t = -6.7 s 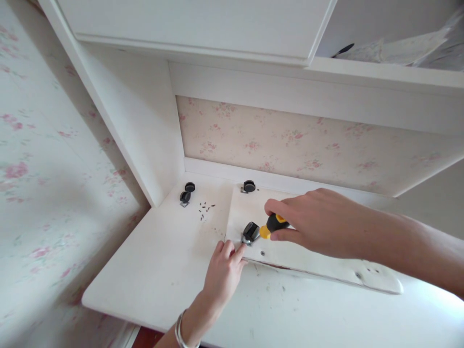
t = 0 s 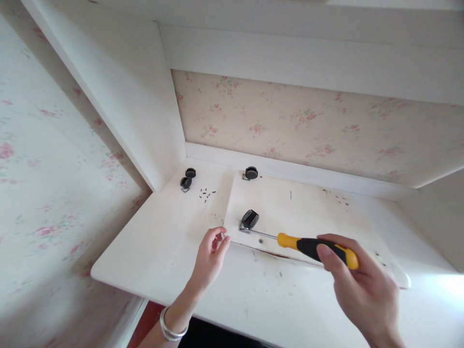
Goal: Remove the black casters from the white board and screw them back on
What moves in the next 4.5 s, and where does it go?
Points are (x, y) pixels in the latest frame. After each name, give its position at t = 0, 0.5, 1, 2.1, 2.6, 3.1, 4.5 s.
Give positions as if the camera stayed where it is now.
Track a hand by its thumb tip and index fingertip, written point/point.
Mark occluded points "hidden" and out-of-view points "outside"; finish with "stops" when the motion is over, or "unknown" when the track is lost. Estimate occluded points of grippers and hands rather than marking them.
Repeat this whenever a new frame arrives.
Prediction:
yellow and black screwdriver: (299, 245) (285, 234) (252, 210) hidden (256, 203) (256, 211) (256, 212)
left hand: (228, 237)/(227, 233) (227, 240)/(227, 234) (218, 244)/(218, 240) (220, 251)/(217, 245) (262, 207)/(253, 201) (261, 216)/(251, 207) (257, 215)/(253, 209)
right hand: (322, 243)/(321, 242) (297, 231)/(300, 230) (262, 203)/(254, 193) unknown

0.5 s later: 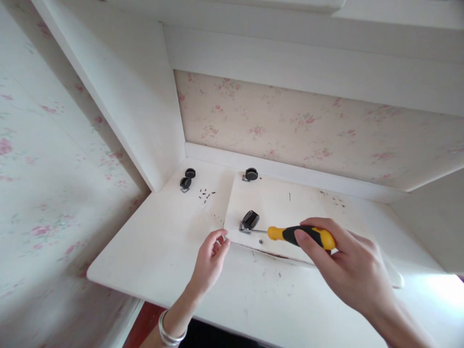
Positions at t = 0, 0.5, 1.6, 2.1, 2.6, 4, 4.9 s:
yellow and black screwdriver: (289, 234) (257, 211) hidden (261, 203) (260, 212) stops
left hand: (228, 240)/(228, 235) (219, 244)/(219, 240) (221, 252)/(218, 246) (266, 208)/(257, 201) (264, 216)/(254, 208) (260, 215)/(256, 210) (265, 218)/(251, 220)
right hand: (300, 231)/(302, 230) (268, 204)/(259, 194) unknown

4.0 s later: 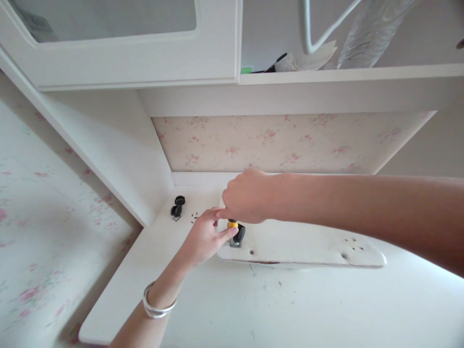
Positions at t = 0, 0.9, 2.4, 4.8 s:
left hand: (235, 227)/(233, 223) (238, 228)/(228, 233) (244, 232)/(235, 231) (243, 236)/(236, 234)
right hand: (233, 217)/(232, 212) (231, 221)/(232, 211) (236, 225)/(233, 214) (232, 228)/(229, 219)

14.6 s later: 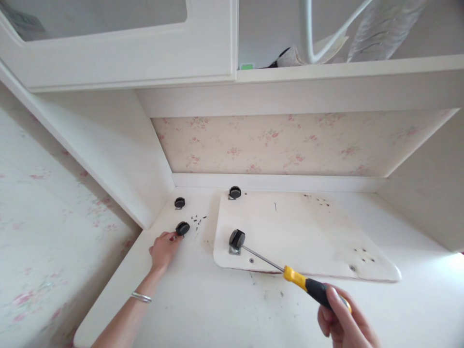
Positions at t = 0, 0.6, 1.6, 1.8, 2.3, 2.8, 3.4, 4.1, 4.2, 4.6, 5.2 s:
yellow and black screwdriver: (297, 278) (304, 271) (289, 228) (276, 223) (259, 220) (248, 218) (248, 221) stops
left hand: (180, 234)/(179, 235) (203, 270)/(205, 265) (250, 285)/(253, 268) (250, 283)/(253, 267) (249, 285)/(252, 268) (216, 292)/(214, 278) (211, 292)/(209, 281) stops
right hand: (332, 290)/(323, 287) (337, 277)/(332, 277) (303, 216)/(305, 220) (283, 207)/(288, 212) (259, 206)/(264, 202) (241, 206)/(254, 199) (240, 211)/(245, 200) (241, 217)/(244, 200) (240, 212)/(248, 200) (242, 218)/(245, 203) (247, 220)/(247, 205)

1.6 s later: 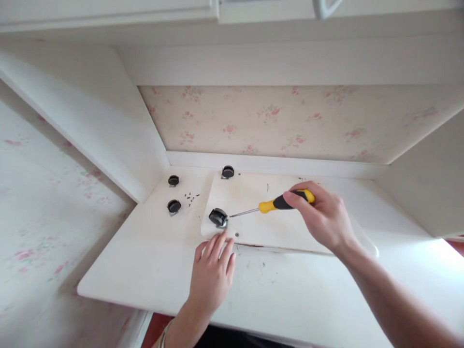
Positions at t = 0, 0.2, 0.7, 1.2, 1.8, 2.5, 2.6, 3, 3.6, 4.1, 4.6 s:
yellow and black screwdriver: (272, 205) (259, 200) (242, 196) (230, 193) (229, 196) (227, 197) (228, 198) (228, 197) (227, 196) (227, 195) (228, 199)
left hand: (231, 255)/(236, 241) (232, 253)/(236, 240) (231, 255)/(235, 241) (201, 260)/(199, 248) (197, 260)/(196, 251) stops
right hand: (287, 193)/(289, 198) (268, 184)/(273, 189) (243, 182)/(250, 179) (222, 180)/(239, 176) (220, 185)/(230, 176) (221, 191)/(229, 176) (221, 186)/(234, 176) (222, 192)/(230, 179) (226, 194)/(231, 181) (225, 188)/(237, 178) (227, 191)/(236, 183)

